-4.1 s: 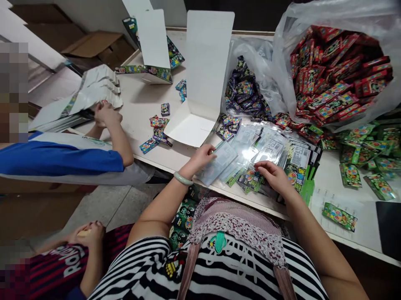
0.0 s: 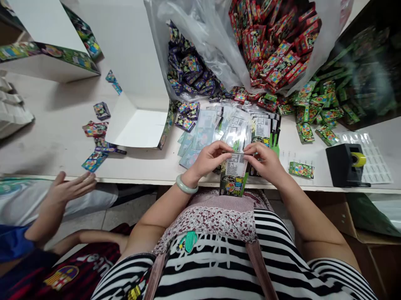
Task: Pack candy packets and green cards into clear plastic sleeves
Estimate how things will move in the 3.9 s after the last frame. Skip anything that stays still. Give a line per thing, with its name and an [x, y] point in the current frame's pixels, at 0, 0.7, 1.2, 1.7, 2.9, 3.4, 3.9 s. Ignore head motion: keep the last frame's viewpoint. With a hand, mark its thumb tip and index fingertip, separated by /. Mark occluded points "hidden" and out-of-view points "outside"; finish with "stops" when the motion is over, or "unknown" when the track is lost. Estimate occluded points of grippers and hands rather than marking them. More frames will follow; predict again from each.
left hand: [232, 156]/[231, 153] [228, 146]/[225, 144] [236, 151]/[232, 149] [236, 151]/[234, 152] unknown
right hand: [244, 157]/[245, 158] [300, 150]/[298, 149] [298, 149]/[300, 152] [235, 149]/[240, 151] [260, 130]/[261, 136] [246, 145]/[250, 148] [213, 149]/[214, 148]

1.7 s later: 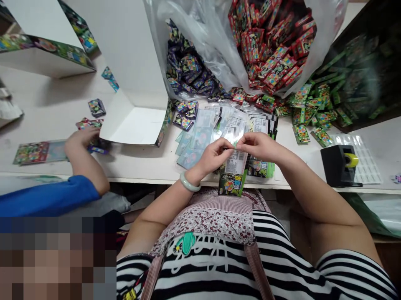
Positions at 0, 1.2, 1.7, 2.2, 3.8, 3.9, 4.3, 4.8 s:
green and black printed card sleeve: hidden [238, 152] [238, 152] [238, 152] [228, 132] [232, 135] [234, 144] [234, 149]
right hand: [234, 147]/[239, 150] [259, 129]/[260, 135] [245, 144]/[248, 148] [211, 148]/[213, 147] [230, 114]/[233, 107] [236, 114]/[242, 100] [237, 115]/[243, 101] [226, 133]/[228, 127]

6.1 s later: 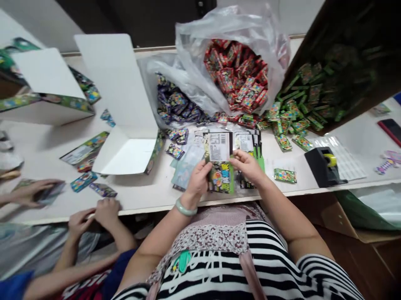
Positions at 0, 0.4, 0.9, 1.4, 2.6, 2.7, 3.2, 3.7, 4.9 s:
green and black printed card sleeve: [219, 163] [224, 180] [226, 186] [226, 190] [225, 188] [228, 188] [229, 189] [227, 190] [213, 155]
left hand: [212, 164]/[216, 160] [217, 171]/[210, 149] [219, 178]/[217, 161] [216, 168]/[216, 161] [217, 170]/[215, 169] [220, 170]/[218, 169] [226, 169]/[222, 168] [222, 169]/[221, 170] [197, 152]/[191, 149]
right hand: [225, 162]/[229, 162] [231, 181]/[231, 179] [234, 168]/[234, 157] [234, 167]/[235, 162] [275, 159]/[272, 157] [275, 160]/[273, 159] [267, 160]/[268, 162] [224, 166]/[229, 167] [279, 145]/[286, 143]

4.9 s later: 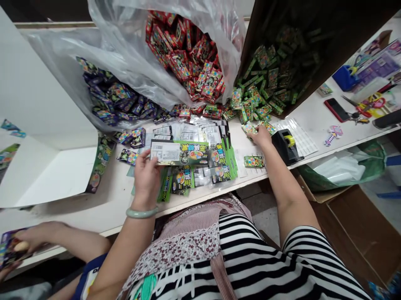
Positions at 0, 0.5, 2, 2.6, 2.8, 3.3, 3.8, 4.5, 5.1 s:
green and black printed card sleeve: [179, 153] [194, 156] [193, 169] [186, 162] [176, 160] [169, 159] [173, 164] [183, 165] [184, 170]
green candy packet: [250, 130] [223, 142] [214, 162] hidden hidden hidden hidden hidden hidden
red candy packet: hidden hidden hidden hidden hidden [211, 76] [210, 141] [206, 157] [205, 160]
left hand: [157, 154]/[150, 151] [191, 171]/[189, 146] [190, 186]/[187, 155] [186, 179]/[176, 152] [180, 177]/[166, 151] [172, 176]/[156, 152] [177, 180]/[162, 154] [184, 183]/[174, 153] [185, 188]/[177, 157]
right hand: [248, 133]/[253, 130] [226, 143]/[231, 141] [216, 172]/[202, 155] [202, 158]/[196, 147] [206, 111]/[204, 106] [207, 86]/[212, 76] [212, 147]/[220, 144] [212, 165]/[193, 149] [210, 170]/[191, 152]

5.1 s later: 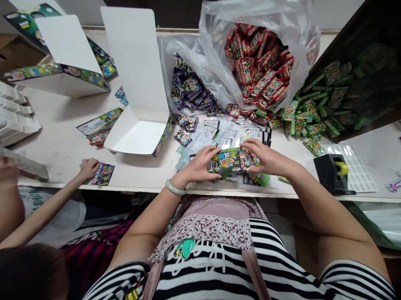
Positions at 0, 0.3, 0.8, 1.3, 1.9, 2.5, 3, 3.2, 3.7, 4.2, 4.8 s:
green and black printed card sleeve: [225, 161] [225, 161] [207, 161] [190, 161] [188, 156] [207, 157] [220, 161] [220, 161] [218, 158] [217, 161] [221, 161]
purple candy packet: [188, 123] [188, 123] [188, 123] [191, 123] [215, 130] [250, 140] [244, 158] [244, 156] [239, 154] stops
left hand: [221, 178]/[223, 148] [220, 177]/[222, 150] [205, 180]/[205, 148] [190, 181]/[185, 150] [191, 174]/[183, 147] [207, 172]/[202, 146] [216, 178]/[217, 149] [215, 179]/[218, 149] [215, 177]/[214, 147] [215, 180]/[215, 149] [217, 180]/[217, 149]
right hand: [248, 169]/[237, 147] [242, 170]/[233, 146] [223, 132]/[222, 130] [192, 131]/[197, 119] [232, 128]/[230, 123] [249, 151]/[245, 134] [246, 166]/[231, 151] [247, 165]/[233, 149] [243, 165]/[232, 146] [241, 167]/[233, 149] [235, 171]/[230, 148]

